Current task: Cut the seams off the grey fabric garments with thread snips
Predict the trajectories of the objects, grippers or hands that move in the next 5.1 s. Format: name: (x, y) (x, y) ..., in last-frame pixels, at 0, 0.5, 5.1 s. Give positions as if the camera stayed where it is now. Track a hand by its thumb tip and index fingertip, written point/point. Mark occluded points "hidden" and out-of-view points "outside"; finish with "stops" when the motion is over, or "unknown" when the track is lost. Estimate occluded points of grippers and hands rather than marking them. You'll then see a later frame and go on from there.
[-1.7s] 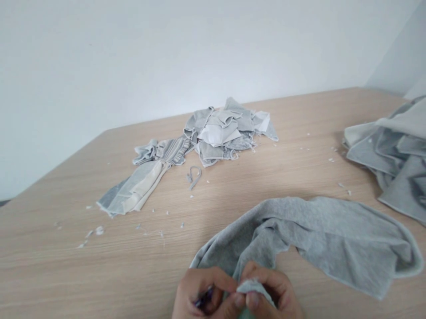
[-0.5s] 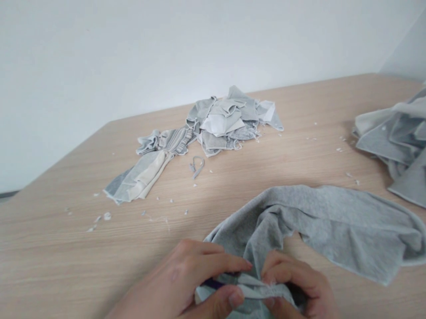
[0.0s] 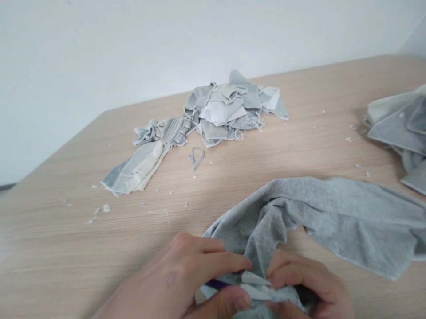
left hand: (235, 299)/(252, 268) (245, 301)/(256, 281) unknown

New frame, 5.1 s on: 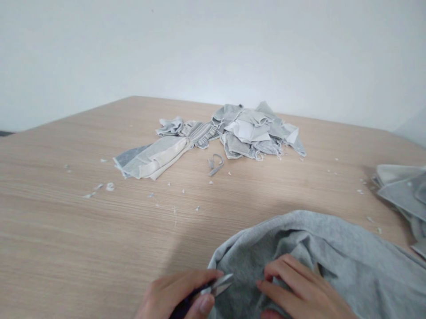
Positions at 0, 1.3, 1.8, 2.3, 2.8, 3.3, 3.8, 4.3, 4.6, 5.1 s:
purple-handled thread snips: hidden hidden hidden (170, 290) (184, 301) outside (257, 318) outside outside outside
long grey fabric garment: hidden (269, 251) (269, 251) (269, 251) (269, 251) (317, 248) (333, 251) (351, 263) (356, 261) (354, 258)

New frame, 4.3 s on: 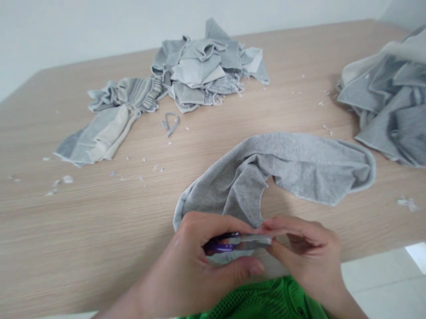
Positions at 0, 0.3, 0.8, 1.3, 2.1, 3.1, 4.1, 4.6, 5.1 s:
purple-handled thread snips: (233, 241) (239, 235) (237, 238) (233, 247) (225, 270) (212, 253) (198, 255) (215, 245) (222, 258)
left hand: (259, 264)/(260, 241) (263, 246)/(269, 234) (262, 249)/(262, 255) (251, 250)/(250, 259) (252, 253)/(250, 258) (265, 259)/(252, 261) (239, 251)/(233, 257) (218, 284)/(229, 231) (235, 275)/(243, 242)
right hand: (262, 239)/(265, 228) (265, 242)/(267, 238) (267, 245)/(267, 243) (263, 252)/(258, 249) (254, 258)/(255, 250) (241, 270)/(252, 239) (241, 254)/(242, 256) unknown

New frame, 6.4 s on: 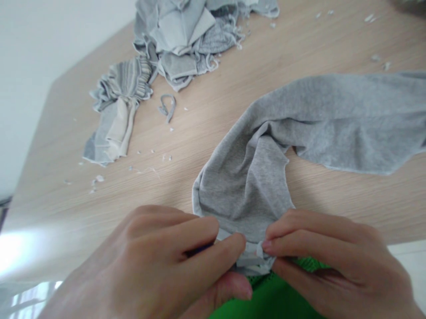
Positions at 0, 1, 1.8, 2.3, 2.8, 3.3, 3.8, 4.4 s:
purple-handled thread snips: (236, 261) (240, 253) (241, 256) (241, 252) (238, 243) (229, 243) (236, 224) (241, 241)
left hand: (240, 283)/(244, 260) (240, 270)/(239, 253) (244, 271)/(241, 249) (242, 270)/(240, 246) (240, 253)/(244, 240) (242, 245)/(250, 243) (259, 252)/(247, 209) (257, 244)/(261, 230)
right hand: (272, 251)/(269, 260) (273, 243)/(270, 258) (269, 248)/(264, 257) (266, 251)/(262, 255) (257, 251)/(258, 254) (255, 253)/(256, 253) (248, 243)/(242, 227) (293, 220)/(278, 217)

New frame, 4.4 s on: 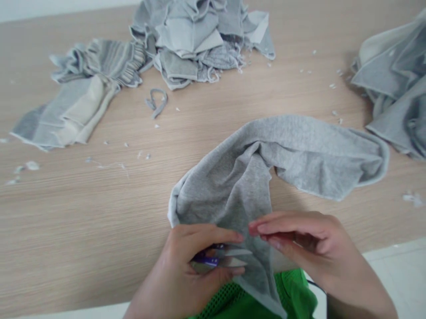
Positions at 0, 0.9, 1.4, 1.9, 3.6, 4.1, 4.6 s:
purple-handled thread snips: (220, 257) (226, 257) (199, 266) (169, 238) hidden hidden (158, 234)
long grey fabric garment: (264, 151) (266, 151) (267, 151) (256, 173) (249, 151) stops
left hand: (235, 260)/(242, 244) (217, 258)/(243, 244) (188, 263)/(220, 249) (161, 252)/(181, 226) unknown
right hand: (273, 236)/(261, 231) (262, 220)/(256, 224) (290, 223)/(291, 228) unknown

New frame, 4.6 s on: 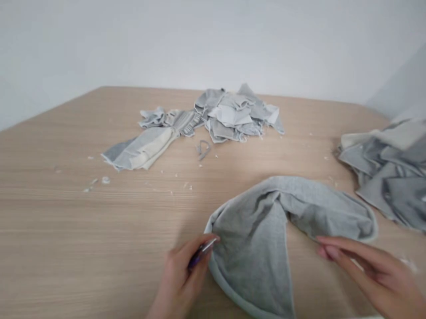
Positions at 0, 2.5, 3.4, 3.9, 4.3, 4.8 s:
purple-handled thread snips: (203, 252) (227, 273) (206, 299) (229, 282) (237, 272) (242, 275)
long grey fabric garment: (280, 202) (306, 246) (298, 233) (298, 227) stops
left hand: (210, 248)/(217, 242) (218, 263)/(224, 268) (226, 283)/(228, 294) (243, 294)/(248, 261) (242, 279)/(252, 256) (254, 286)/(254, 262)

